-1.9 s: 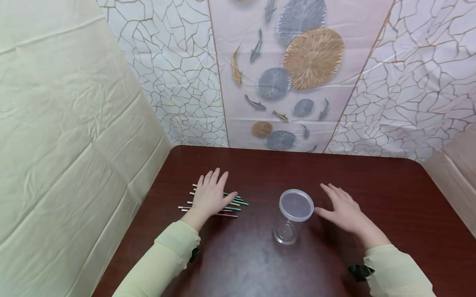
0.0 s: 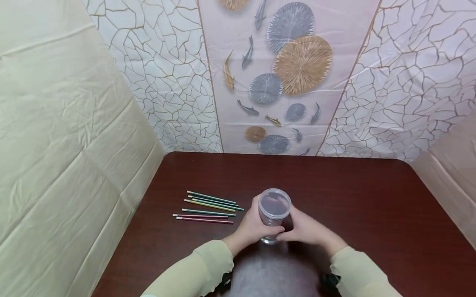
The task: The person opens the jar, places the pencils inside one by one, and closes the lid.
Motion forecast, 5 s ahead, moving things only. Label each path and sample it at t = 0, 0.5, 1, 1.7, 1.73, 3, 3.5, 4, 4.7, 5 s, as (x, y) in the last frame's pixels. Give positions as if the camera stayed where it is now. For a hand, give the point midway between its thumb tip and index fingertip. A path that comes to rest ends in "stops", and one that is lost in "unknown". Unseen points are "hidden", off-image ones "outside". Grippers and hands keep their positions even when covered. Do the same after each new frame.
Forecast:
right hand: (280, 215) (269, 202) (266, 203) (269, 202) (270, 200) (278, 201) (274, 199) (278, 204) (277, 202) (275, 199)

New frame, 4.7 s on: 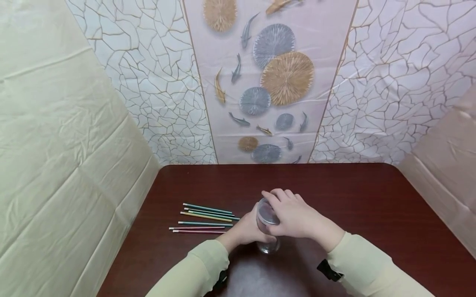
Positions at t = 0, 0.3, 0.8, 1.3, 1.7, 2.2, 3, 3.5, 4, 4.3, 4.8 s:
clear plastic jar: (269, 228) (269, 226) (270, 227) (268, 228) (266, 223) (261, 223) (262, 223) (263, 221) (266, 212) stops
round translucent jar lid: (271, 211) (271, 210) (271, 210) (275, 212) (275, 205) (274, 206) (292, 201) (310, 213) (320, 247) (321, 252) (321, 252)
left hand: (276, 217) (276, 218) (276, 219) (277, 220) (277, 215) (275, 217) (274, 216) (273, 213) (275, 207) stops
right hand: (269, 207) (267, 204) (268, 202) (272, 210) (275, 198) (274, 199) (287, 200) (305, 212) (316, 245) (317, 250) (317, 246)

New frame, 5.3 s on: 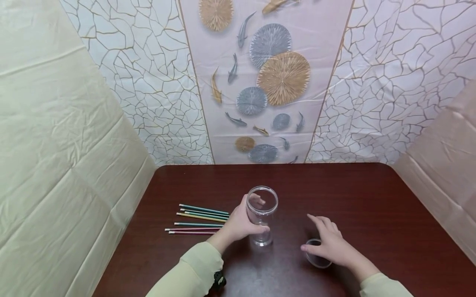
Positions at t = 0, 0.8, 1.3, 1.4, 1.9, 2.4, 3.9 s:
clear plastic jar: (261, 217) (264, 224) (267, 224) (267, 224) (270, 224) (274, 224) (277, 224)
left hand: (269, 211) (272, 221) (274, 221) stops
right hand: (308, 229) (306, 228) (302, 225) (301, 225) (298, 225) (294, 221) (279, 218)

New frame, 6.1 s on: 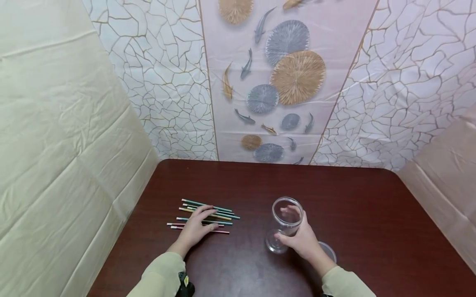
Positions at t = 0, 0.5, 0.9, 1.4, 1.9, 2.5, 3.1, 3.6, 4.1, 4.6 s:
red pencil: (200, 230) (200, 230) (200, 230) (200, 230) (201, 232) (201, 232) (202, 230) (202, 229) (212, 219) (210, 201)
left hand: (223, 217) (225, 226) (226, 228) (226, 228) (225, 233) (226, 231) (226, 227) (226, 226) (230, 215) (226, 196)

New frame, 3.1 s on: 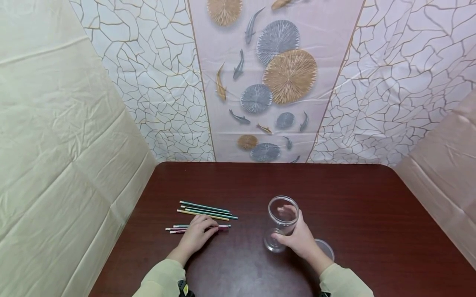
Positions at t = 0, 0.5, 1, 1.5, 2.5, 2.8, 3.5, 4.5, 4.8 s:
red pencil: (199, 231) (199, 230) (209, 219) (206, 202) (224, 185) (233, 185) (264, 203) (277, 217) (279, 218)
left hand: (223, 227) (223, 227) (227, 215) (222, 196) (219, 171) (223, 169) (258, 191) (277, 210) (278, 209)

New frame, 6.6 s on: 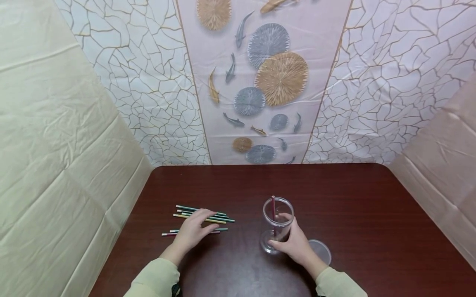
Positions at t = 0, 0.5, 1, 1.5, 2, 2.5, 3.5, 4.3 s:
green pencil: (199, 230) (199, 230) (199, 230) (197, 232) (197, 232) (196, 233) (211, 208) (233, 188)
left hand: (223, 220) (214, 226) (213, 231) (213, 232) (214, 231) (213, 232) (221, 205) (232, 181)

